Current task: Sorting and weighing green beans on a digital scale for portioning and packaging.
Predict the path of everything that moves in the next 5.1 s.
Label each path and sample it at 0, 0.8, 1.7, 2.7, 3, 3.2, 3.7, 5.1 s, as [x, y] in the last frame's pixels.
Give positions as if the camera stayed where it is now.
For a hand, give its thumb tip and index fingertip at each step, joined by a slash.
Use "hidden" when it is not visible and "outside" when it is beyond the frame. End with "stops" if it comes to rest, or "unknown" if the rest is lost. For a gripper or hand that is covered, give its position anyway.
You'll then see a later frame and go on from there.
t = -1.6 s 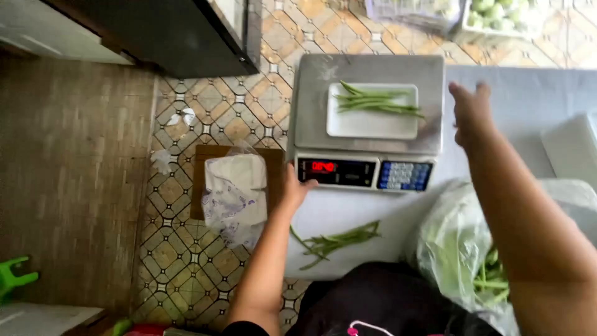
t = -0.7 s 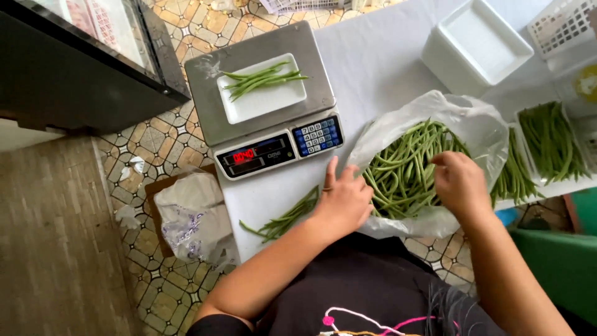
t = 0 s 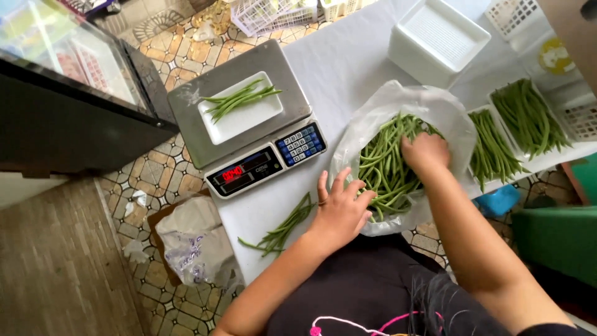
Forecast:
handful of green beans: hidden [427, 156] [364, 169] [348, 168] [340, 160] [339, 158] [352, 169] [353, 178]
left hand: [367, 216]/[370, 197] [377, 204]/[378, 186] [366, 163]/[369, 165] [337, 155]/[342, 154] [320, 145]/[323, 139] [308, 143]/[311, 139] [323, 150]/[332, 151] [341, 160]/[349, 161]
right hand: [404, 137]/[415, 156] [413, 174]/[416, 160] [364, 200]/[369, 158] [408, 165]/[405, 153] [418, 155]/[414, 149] [446, 139]/[433, 135] [421, 173]/[412, 171] [380, 192]/[360, 169]

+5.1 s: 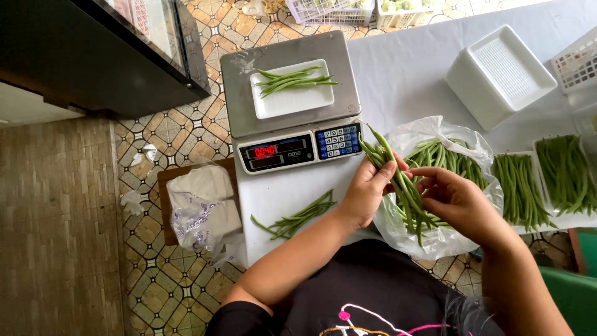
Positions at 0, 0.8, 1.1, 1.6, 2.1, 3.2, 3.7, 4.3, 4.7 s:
left hand: [394, 162]/[401, 166] [400, 164]/[405, 166] [413, 172]/[411, 168] [408, 179]/[406, 177] [421, 185]/[410, 165] [386, 168]/[394, 171] [401, 167]/[408, 167] [392, 164]/[400, 155] [393, 170]/[400, 153]
right hand: [421, 203]/[406, 176] [449, 179]/[448, 174] [411, 177]/[415, 168] [403, 177]/[409, 170] [423, 164]/[422, 163] [401, 173]/[406, 169] [408, 175]/[409, 168] [395, 184]/[409, 163] [392, 186]/[397, 175]

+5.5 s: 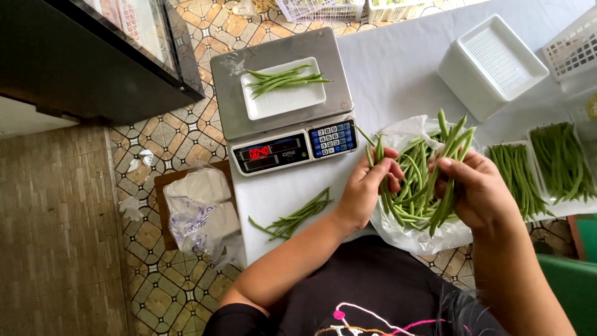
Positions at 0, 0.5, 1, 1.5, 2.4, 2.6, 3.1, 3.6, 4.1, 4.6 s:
handful of green beans: [446, 173] [425, 184] [455, 178] [415, 158] [426, 154] [412, 156] [389, 155] [377, 159] [367, 160] [371, 161]
left hand: [387, 161]/[396, 159] [419, 196]/[437, 191] [357, 135]/[370, 139] [366, 142]/[370, 142] [372, 157]/[380, 158] [387, 152]/[386, 142] [354, 133]/[363, 132] [396, 151]/[390, 147] [381, 148]/[379, 140] [377, 154]/[375, 143]
right hand: [441, 163]/[439, 162] [418, 162]/[413, 169] [465, 142]/[455, 149] [447, 137]/[440, 137] [455, 143]/[453, 141] [442, 151]/[437, 140] [474, 151]/[445, 148] [386, 172]/[388, 160] [389, 172]/[393, 163] [378, 176]/[379, 178]

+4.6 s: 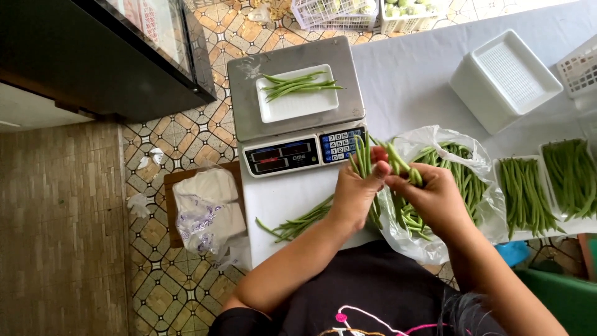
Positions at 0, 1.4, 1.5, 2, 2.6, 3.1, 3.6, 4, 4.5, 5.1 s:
handful of green beans: [384, 168] [292, 89] stops
few green beans: hidden hidden hidden hidden [318, 70] [348, 68] [387, 75] [459, 117] [490, 137] [436, 128]
left hand: [390, 162]/[387, 151] [249, 101]/[225, 86] [239, 97]/[223, 83] [273, 120]/[271, 118] [263, 108]/[262, 100] [292, 114]/[284, 78] [357, 128]/[357, 106] [406, 180]/[411, 146] [420, 160]/[432, 160] [454, 146]/[447, 137]
right hand: [389, 183]/[390, 186] [306, 102]/[308, 97] [307, 102]/[307, 97] [312, 106]/[306, 95] [313, 81]/[316, 69] [338, 82]/[344, 64] [390, 74]/[378, 57] [463, 107]/[457, 87] [492, 132]/[486, 103] [421, 172]/[421, 122]

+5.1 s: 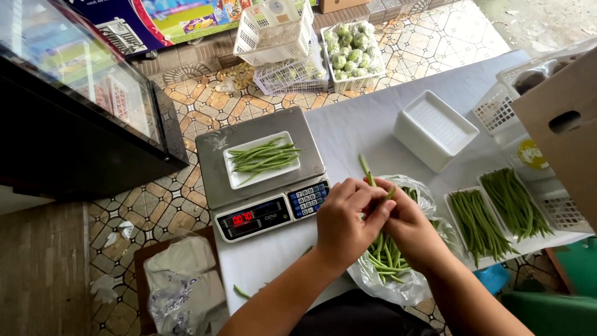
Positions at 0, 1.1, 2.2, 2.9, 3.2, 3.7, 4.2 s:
few green beans: [375, 187] [326, 199] [276, 187] [255, 155] [258, 157] stops
left hand: [391, 202]/[384, 195] [321, 179]/[325, 180] [258, 182]/[260, 178] [242, 160]/[236, 156] [242, 166]/[240, 163] [324, 193]/[316, 217] [320, 180]/[329, 185]
right hand: [374, 224]/[365, 181] [401, 216]/[403, 205] [291, 203]/[288, 200] [273, 156]/[273, 153] [276, 155]/[269, 141] [370, 210]/[368, 205] [434, 240]/[428, 213]

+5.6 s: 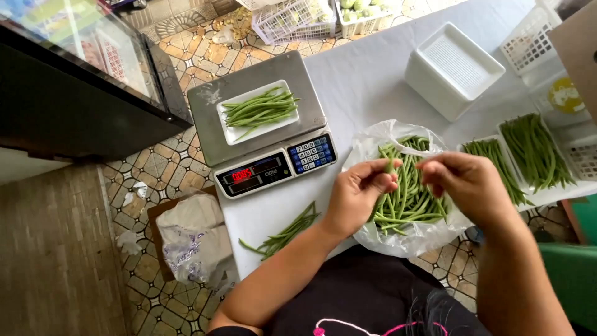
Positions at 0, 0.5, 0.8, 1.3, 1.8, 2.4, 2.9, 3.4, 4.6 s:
small bunch of green beans: [390, 170] [362, 183] [375, 185] [293, 154] [245, 124] [248, 121] [264, 116] stops
left hand: [391, 181]/[396, 164] [368, 165]/[380, 159] [381, 163]/[389, 150] [279, 137]/[277, 127] [233, 126]/[231, 126] [238, 132]/[232, 118] [248, 127]/[241, 111] [246, 124]/[243, 118] [367, 192]/[368, 178]
right hand: [427, 169]/[417, 171] [418, 181]/[420, 182] [380, 165]/[384, 164] [305, 159]/[297, 154] [265, 127]/[261, 123] [267, 118]/[262, 114] [279, 94]/[272, 80] [306, 102]/[303, 98] [403, 187]/[415, 177]

